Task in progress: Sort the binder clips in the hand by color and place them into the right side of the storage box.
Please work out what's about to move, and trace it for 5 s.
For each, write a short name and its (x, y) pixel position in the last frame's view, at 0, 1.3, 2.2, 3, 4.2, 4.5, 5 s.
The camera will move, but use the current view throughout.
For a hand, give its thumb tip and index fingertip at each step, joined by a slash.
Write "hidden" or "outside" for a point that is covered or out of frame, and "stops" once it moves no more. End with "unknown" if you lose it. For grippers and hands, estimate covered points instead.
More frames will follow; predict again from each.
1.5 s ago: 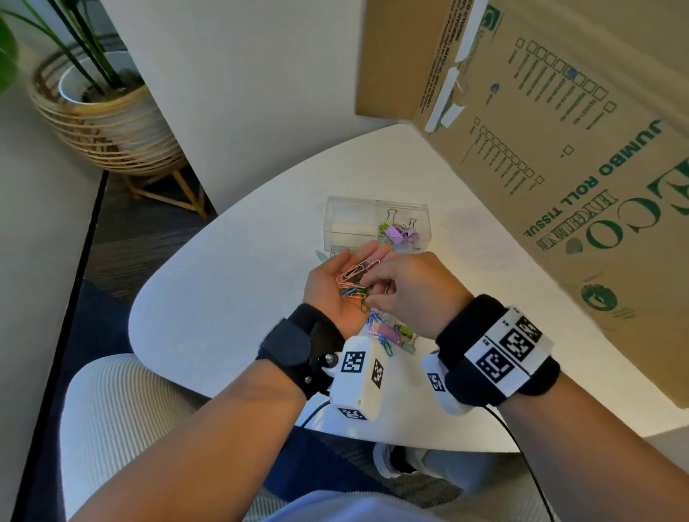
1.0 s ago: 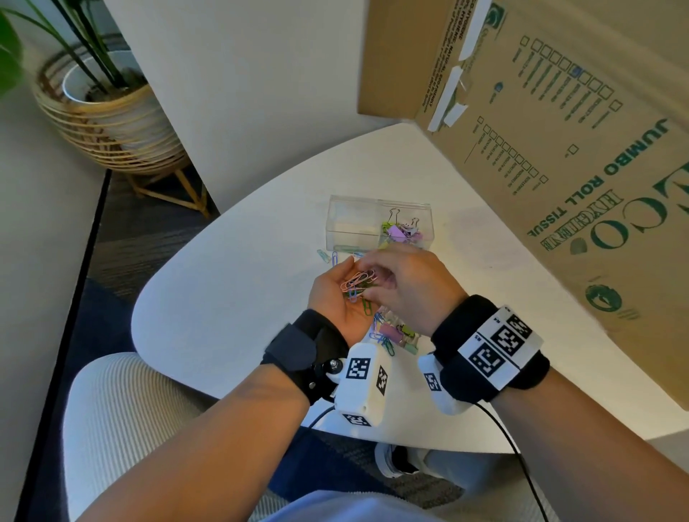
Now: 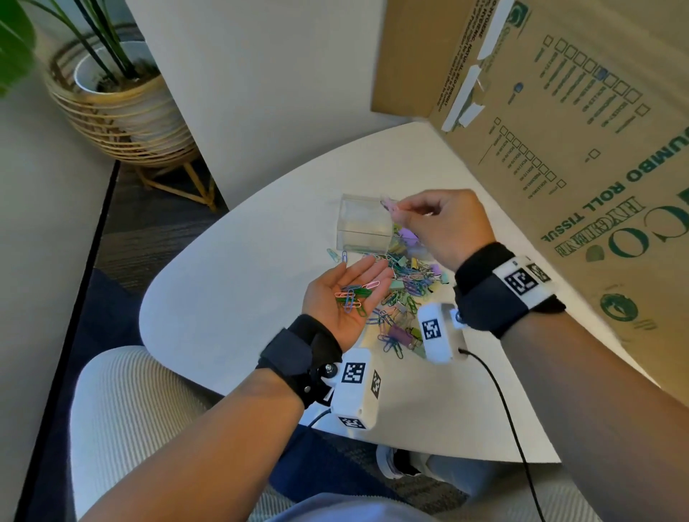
clear plastic storage box: (383, 224) (383, 224) (375, 222) (393, 215) (403, 239) stops
small bunch of colored paper clips: (353, 295) (367, 305) (353, 307) (351, 303) (370, 293) (369, 293) (359, 300)
left hand: (351, 264)/(379, 263) (362, 273)/(394, 272) (351, 275)/(380, 272) (350, 272)/(379, 270) (365, 264)/(401, 265) (359, 266)/(396, 268) (358, 271)/(388, 271)
right hand: (393, 211)/(393, 209) (380, 299)/(371, 298) (390, 241)/(381, 235) (407, 232)/(397, 230) (379, 303)/(363, 295) (375, 288)/(370, 280) (378, 211)/(384, 201)

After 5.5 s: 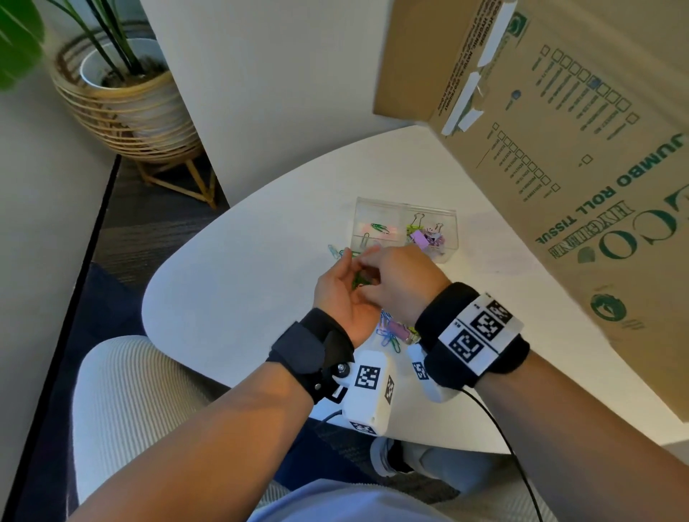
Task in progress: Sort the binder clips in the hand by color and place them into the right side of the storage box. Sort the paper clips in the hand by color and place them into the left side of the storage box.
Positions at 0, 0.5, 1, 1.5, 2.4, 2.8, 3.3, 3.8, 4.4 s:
small bunch of colored paper clips: (362, 280) (374, 280) (387, 215) (374, 235) stops
large bunch of colored clips: (395, 330) (395, 330) (395, 330) (395, 330) (397, 297) (393, 296) (403, 288) (399, 286) (400, 274)
left hand: (349, 252)/(381, 252) (348, 258)/(381, 256) (351, 264)/(372, 262) (351, 264)/(360, 258) (361, 314)/(366, 267) (355, 314)/(371, 281) (403, 330)/(385, 261) (389, 323)/(381, 261) (393, 286)/(406, 289)
right hand: (354, 291)/(349, 277) (366, 282)/(350, 276) (389, 224)/(388, 213) (398, 201)/(388, 200) (405, 341)/(421, 269) (394, 323)/(403, 266) (392, 339)/(422, 256) (385, 334)/(408, 252) (384, 303)/(389, 264)

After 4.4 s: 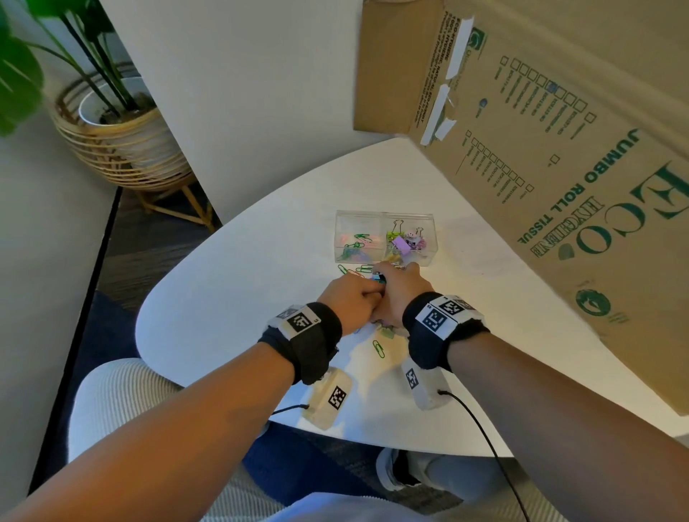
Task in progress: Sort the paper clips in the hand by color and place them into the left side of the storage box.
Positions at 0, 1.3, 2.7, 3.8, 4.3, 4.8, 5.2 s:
large bunch of colored clips: (379, 282) (375, 274) (361, 281) (354, 303) (352, 304) (350, 293) (353, 293)
mint green binder clip: hidden hidden (380, 260) (410, 243) hidden hidden hidden
mint green binder clip: hidden hidden (374, 287) (366, 312) (364, 311) (363, 300) (370, 282)
pink binder clip: hidden hidden (358, 301) (350, 322) (347, 322) (348, 312) (349, 312)
left hand: (376, 294)/(390, 296) (363, 250)/(400, 266) (358, 256)/(386, 260) (348, 281)/(375, 283) (347, 281)/(373, 282) (347, 269)/(374, 269) (348, 271)/(373, 272)
right hand: (370, 312)/(374, 273) (370, 275)/(367, 267) (409, 242)/(394, 242) (420, 243)/(414, 240) (417, 246)/(406, 240) (361, 321)/(357, 292) (372, 281)/(366, 276)

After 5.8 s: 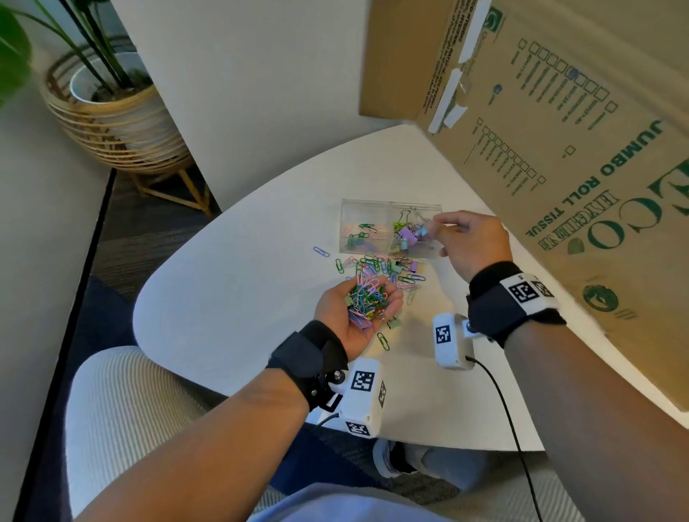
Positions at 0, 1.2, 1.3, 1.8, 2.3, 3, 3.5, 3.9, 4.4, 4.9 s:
large bunch of colored clips: (367, 301) (356, 280) (356, 280) (358, 281) (362, 287) stops
mint green binder clip: (422, 231) (402, 238) stops
pink binder clip: (360, 320) (367, 302) (369, 299) (383, 283) (434, 217) (423, 234) (423, 234) hidden hidden hidden
left hand: (358, 278)/(387, 281) (352, 258)/(375, 257) (351, 258)/(375, 256) (354, 258)/(379, 256) (352, 264)/(377, 268) (362, 265)/(386, 262) (358, 264)/(387, 262) (358, 266)/(387, 270) (355, 262)/(385, 265) (358, 261)/(383, 258)
right hand: (427, 220)/(428, 222) (365, 302)/(367, 289) (370, 295)/(371, 283) (395, 276)/(385, 266) (445, 219)/(436, 213) (365, 279)/(354, 269) (362, 275)/(356, 273) (423, 217)/(420, 210) (393, 250)/(385, 245) (373, 271)/(367, 265)

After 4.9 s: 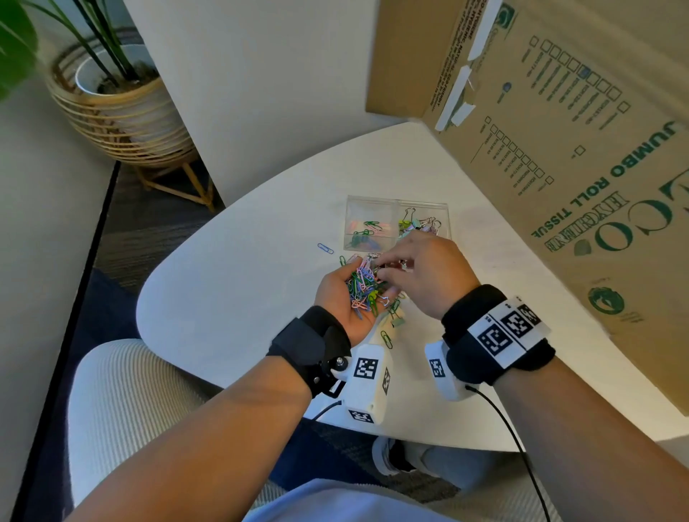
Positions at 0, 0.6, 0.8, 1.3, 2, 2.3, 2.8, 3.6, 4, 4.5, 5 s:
large bunch of colored clips: (365, 286) (368, 291) (365, 286) (361, 284) (366, 286) (363, 286) (364, 293) (358, 289) (355, 285) (350, 283) (356, 282)
yellow-green binder clip: (371, 298) (372, 301) (370, 295) (371, 291) (429, 222) stops
left hand: (363, 259)/(388, 256) (362, 262)/(392, 266) (360, 260)/(390, 262) (355, 259)/(383, 258) (360, 261)/(392, 266) (359, 262)/(390, 268) (364, 267)/(387, 265) (356, 262)/(385, 262) (352, 264)/(379, 264) (348, 261)/(372, 260) (353, 256)/(377, 256)
right hand: (378, 268)/(372, 263) (432, 210)/(433, 200) (415, 221)/(414, 217) (378, 295)/(381, 293) (440, 227)/(440, 220) (447, 233)/(437, 229) (381, 303)/(353, 268) (373, 280)/(365, 262) (386, 224)/(383, 213) (367, 232)/(363, 224) (375, 260)/(366, 257)

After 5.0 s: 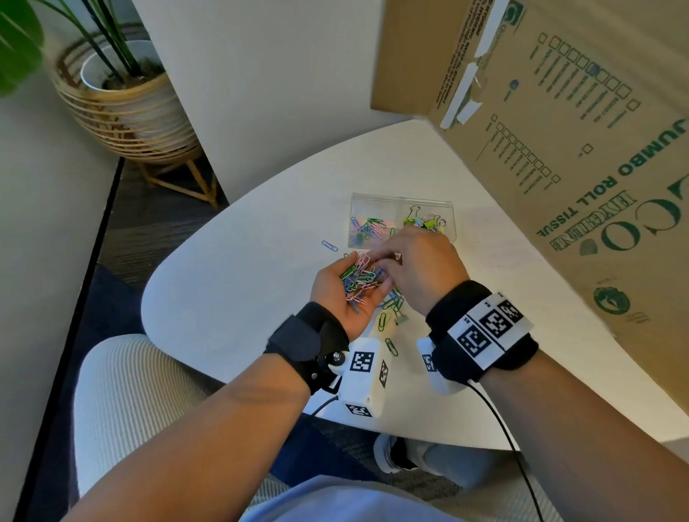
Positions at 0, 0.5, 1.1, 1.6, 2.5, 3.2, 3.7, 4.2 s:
right hand: (380, 257)/(371, 254) (374, 283)/(369, 259) (378, 273)/(374, 277) (390, 221)/(392, 217) (362, 270)/(355, 268) (391, 240)/(391, 226) (389, 221)/(381, 211) (365, 279)/(360, 279)

